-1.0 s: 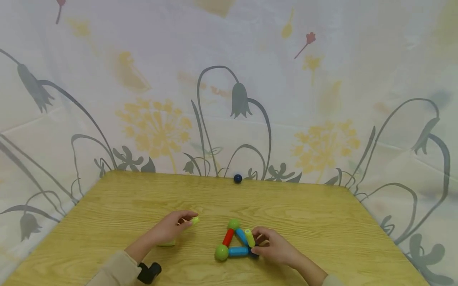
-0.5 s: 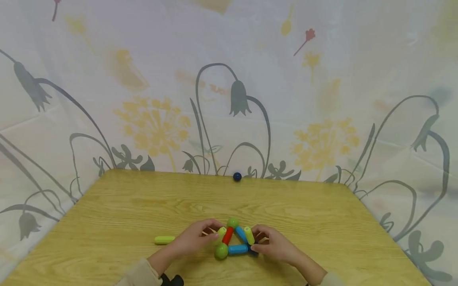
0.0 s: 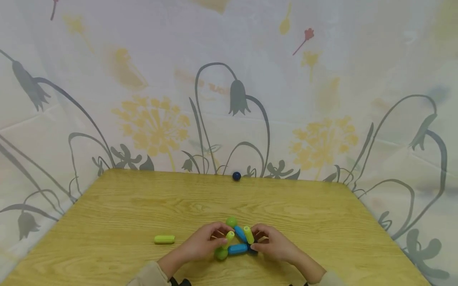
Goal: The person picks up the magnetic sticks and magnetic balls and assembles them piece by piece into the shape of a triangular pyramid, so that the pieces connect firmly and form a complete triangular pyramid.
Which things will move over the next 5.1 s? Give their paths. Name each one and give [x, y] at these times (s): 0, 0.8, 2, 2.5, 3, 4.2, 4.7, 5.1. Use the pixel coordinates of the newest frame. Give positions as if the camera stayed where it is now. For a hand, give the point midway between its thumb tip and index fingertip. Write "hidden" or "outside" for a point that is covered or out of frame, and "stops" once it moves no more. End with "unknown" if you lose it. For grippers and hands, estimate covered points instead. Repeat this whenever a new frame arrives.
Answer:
yellow-green magnetic stick: [228, 239] [241, 251] [250, 254] [250, 254] [247, 254] [256, 246] stops
yellow-green magnetic stick: [165, 239] [165, 239] [166, 239] [188, 233] [214, 238] [230, 249] stops
triangular base of magnetic sticks and balls: [237, 241] [239, 247] [238, 253] [236, 252] [234, 252] [241, 252] stops
left hand: [234, 235] [243, 249] [174, 239] [194, 232] [217, 236] [232, 253] stops
right hand: [250, 239] [249, 231] [249, 232] [243, 231] [240, 231] [247, 198] [242, 181] [238, 178]

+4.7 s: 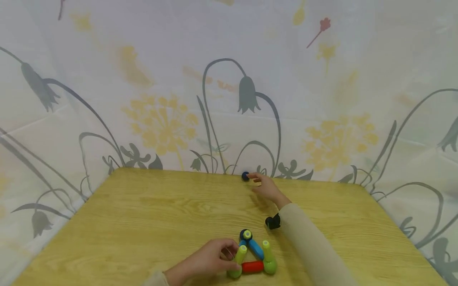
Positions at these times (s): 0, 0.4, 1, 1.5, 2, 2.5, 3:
dark blue magnetic ball: [245, 176] [246, 179] [254, 208] [250, 235] [251, 235] [252, 235] [255, 237]
right hand: [251, 181] [247, 178] [254, 207] [253, 230] [253, 232] [268, 252] [262, 251]

